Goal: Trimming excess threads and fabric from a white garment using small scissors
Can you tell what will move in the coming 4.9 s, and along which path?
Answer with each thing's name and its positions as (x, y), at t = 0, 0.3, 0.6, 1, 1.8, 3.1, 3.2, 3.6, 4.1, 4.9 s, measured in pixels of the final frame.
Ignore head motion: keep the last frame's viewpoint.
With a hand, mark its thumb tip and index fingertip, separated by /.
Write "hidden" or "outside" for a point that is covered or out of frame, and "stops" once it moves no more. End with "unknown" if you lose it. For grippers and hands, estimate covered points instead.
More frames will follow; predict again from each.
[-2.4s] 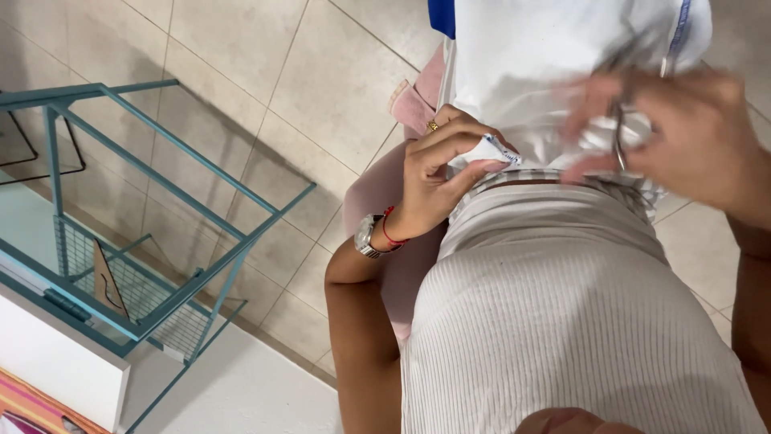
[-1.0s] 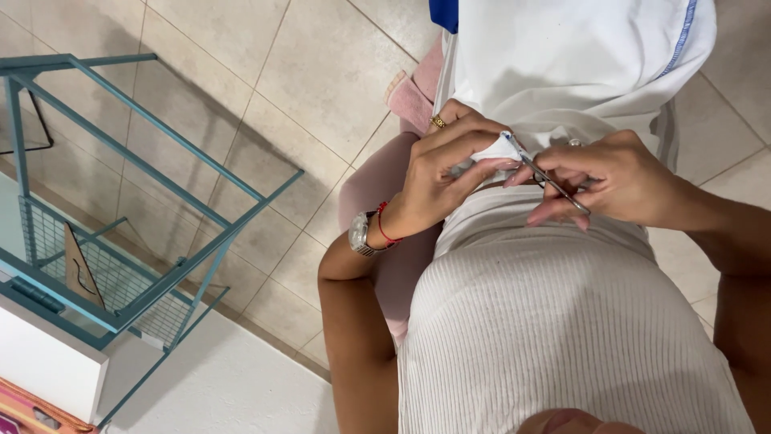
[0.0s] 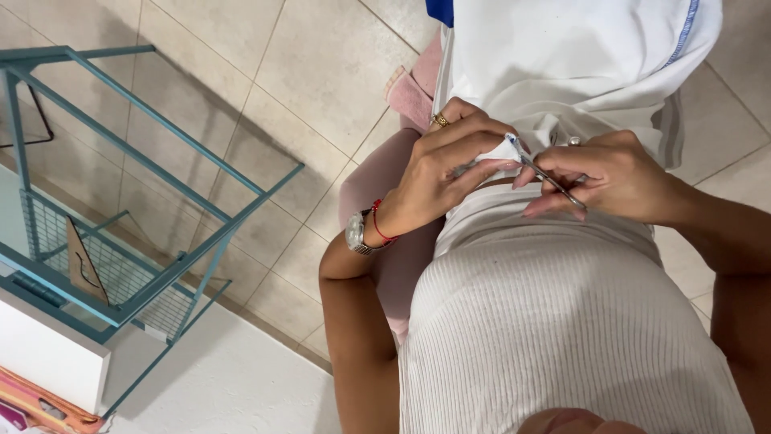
white garment with blue trim: (566, 70) (560, 82) (533, 70) (521, 80) (546, 86) (565, 77) (562, 84) (553, 93) (554, 101) (555, 103)
small metal scissors: (546, 176) (687, 132) (575, 125) (598, 123) (592, 140) (498, 103) (469, 113) (623, 104) (560, 202) (558, 197)
left hand: (508, 166)/(507, 155) (507, 172)/(506, 159) (496, 197)/(501, 174) (488, 184)/(503, 164) (492, 190)/(502, 173) (514, 208)/(477, 202) (527, 207)/(513, 193) (508, 187)/(482, 189) (506, 191)/(499, 183) (507, 194)/(492, 185)
right hand: (531, 227)/(521, 187) (594, 175)/(610, 150) (528, 174)/(532, 143) (531, 156)/(540, 127) (530, 166)/(537, 139) (475, 143)/(466, 109) (468, 155)/(447, 116) (563, 161)/(579, 23) (552, 236)/(542, 175) (551, 234)/(536, 173)

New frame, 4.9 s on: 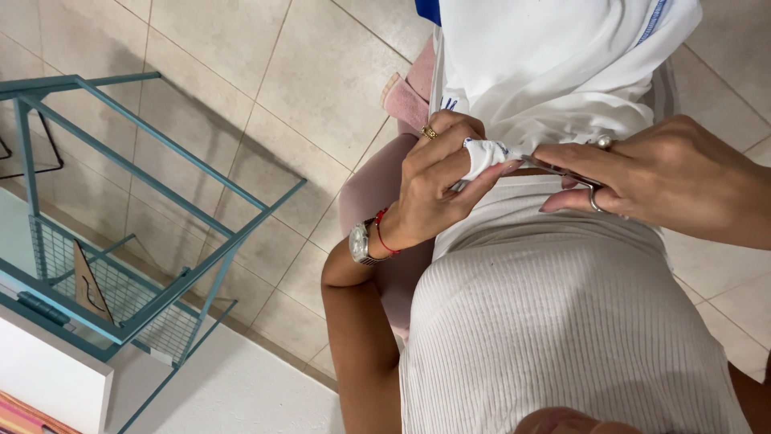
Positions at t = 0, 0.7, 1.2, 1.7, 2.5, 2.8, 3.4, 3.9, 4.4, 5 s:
left hand: (511, 165)/(495, 158) (516, 173)/(486, 174) (517, 174)/(487, 174) (521, 176)/(465, 185) (516, 174)/(518, 164) (514, 170)/(506, 166) (500, 168)/(498, 173) (500, 167)/(503, 177) (509, 171)/(495, 181) (506, 168)/(508, 168)
right hand: (559, 213)/(539, 148) (561, 211)/(551, 159) (561, 214)/(551, 158) (558, 210)/(552, 156) (563, 206)/(562, 161) (559, 205)/(559, 161) (558, 212)/(566, 165) (560, 204)/(561, 170) (562, 213)/(563, 174) (562, 212)/(563, 177)

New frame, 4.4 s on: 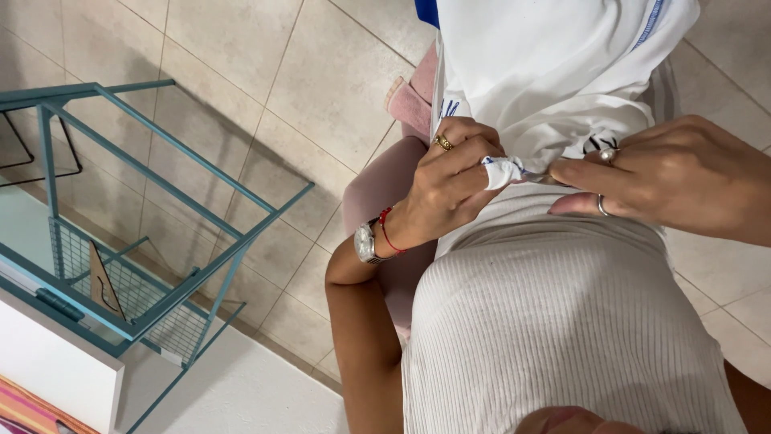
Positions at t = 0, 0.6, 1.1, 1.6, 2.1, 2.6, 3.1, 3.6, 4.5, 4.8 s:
white garment with blue trim: (554, 70) (556, 71) (555, 72) (554, 71) (554, 70) (557, 71) (562, 71) (573, 65) (614, 7) (586, 29)
small metal scissors: (564, 182) (564, 183) (567, 180) (565, 173) (563, 172) (567, 174) (621, 83) (676, 33) (530, 27) (478, 61)
left hand: (509, 167)/(496, 178) (506, 165)/(508, 165) (509, 162)/(513, 158) (514, 166)/(513, 164) (516, 168)/(509, 165) (520, 173)/(505, 176) (518, 162)/(500, 179) (530, 151)/(540, 137) (516, 155)/(475, 170) (511, 161)/(541, 148)
right hand: (565, 211)/(564, 172) (565, 210)/(564, 174) (561, 213)/(574, 166) (561, 195)/(579, 164) (559, 200)/(577, 162) (563, 192)/(574, 162) (577, 131)/(558, 34) (596, 50)/(663, 35) (483, 79)/(492, 49) (457, 96)/(444, 94)

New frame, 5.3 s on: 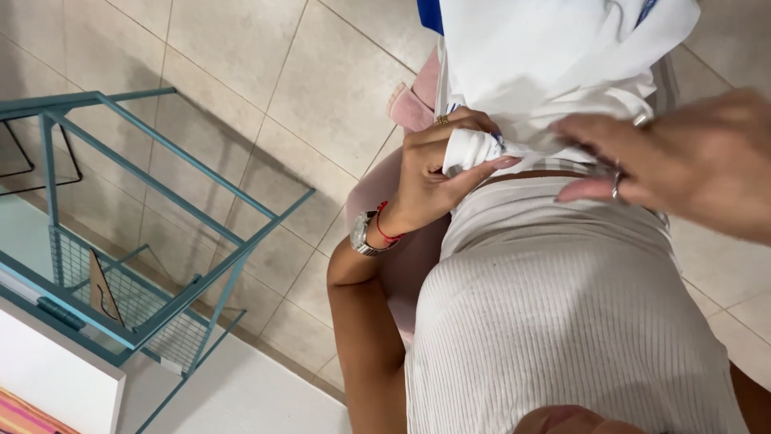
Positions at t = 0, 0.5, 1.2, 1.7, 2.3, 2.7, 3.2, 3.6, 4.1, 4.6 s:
small metal scissors: (599, 157) (560, 171) (552, 169) (553, 169) (559, 167) (552, 168) (552, 170) (618, 109) (586, 109) (588, 133)
left hand: (511, 165)/(502, 164) (514, 168)/(496, 166) (512, 170)/(502, 161) (518, 175)/(508, 162) (518, 171)/(512, 159) (514, 173)/(512, 161) (511, 170)/(515, 163) (512, 176)/(521, 169) (513, 158)/(502, 158) (523, 166)/(498, 163)
right hand: (572, 213)/(565, 119) (568, 202)/(572, 159) (558, 204)/(558, 156) (565, 199)/(567, 160) (576, 190)/(570, 157) (567, 193)/(564, 163) (563, 205)/(566, 166) (568, 147)/(602, 74) (533, 145)/(574, 113) (534, 164)/(571, 140)

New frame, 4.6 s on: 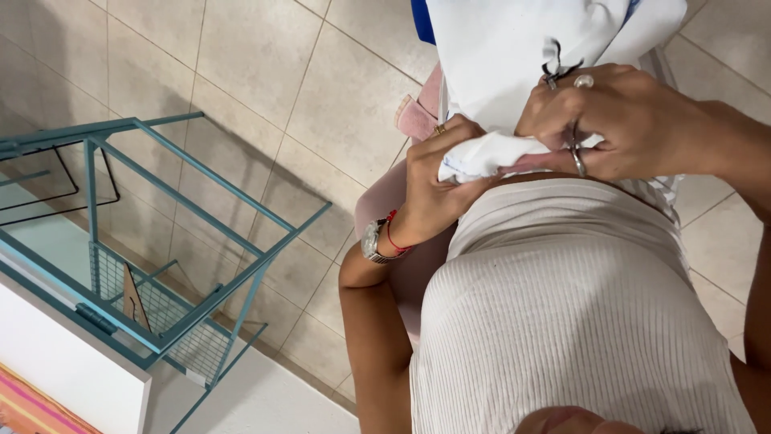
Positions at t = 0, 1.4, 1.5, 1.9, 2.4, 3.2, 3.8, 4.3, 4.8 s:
small metal scissors: (570, 130) (552, 164) (552, 163) (549, 161) (549, 160) (553, 160) (558, 156) (575, 89) (553, 119)
left hand: (509, 165)/(487, 163) (500, 156)/(490, 156) (499, 155)/(488, 157) (502, 159)/(505, 157) (512, 163)/(494, 160) (511, 160)/(510, 158) (511, 167)/(492, 164) (504, 138)/(500, 129) (524, 151)/(500, 141)
right hand: (522, 163)/(553, 137) (573, 211)/(557, 147) (577, 209)/(557, 146) (572, 193)/(554, 149) (575, 187)/(561, 144) (571, 173)/(578, 147) (572, 172)/(574, 136) (535, 138)/(566, 97) (513, 149)/(537, 119)

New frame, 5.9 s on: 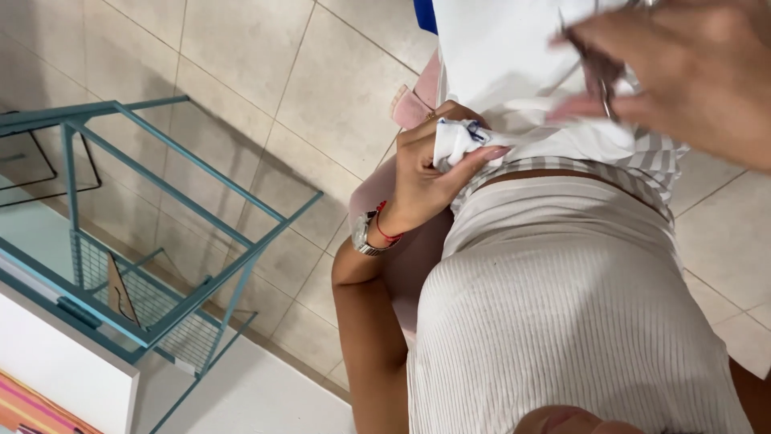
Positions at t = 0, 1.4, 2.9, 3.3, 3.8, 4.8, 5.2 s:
white garment with blue trim: (542, 72) (548, 62) (559, 58) (561, 58) (562, 55) (562, 57) (558, 52)
small metal scissors: (596, 75) (551, 146) (560, 146) (558, 147) (559, 142) (560, 138) (560, 90)
left hand: (498, 152)/(492, 145) (506, 153)/(503, 149) (512, 147)/(509, 143) (511, 148)/(504, 146) (513, 147)/(509, 147) (517, 149)/(505, 147) (513, 152)/(510, 142)
right hand: (557, 143)/(552, 68) (565, 174)/(575, 132) (569, 183)/(595, 133) (566, 184)/(585, 135) (571, 178)/(595, 135) (573, 159)/(602, 130) (531, 151)/(542, 93)

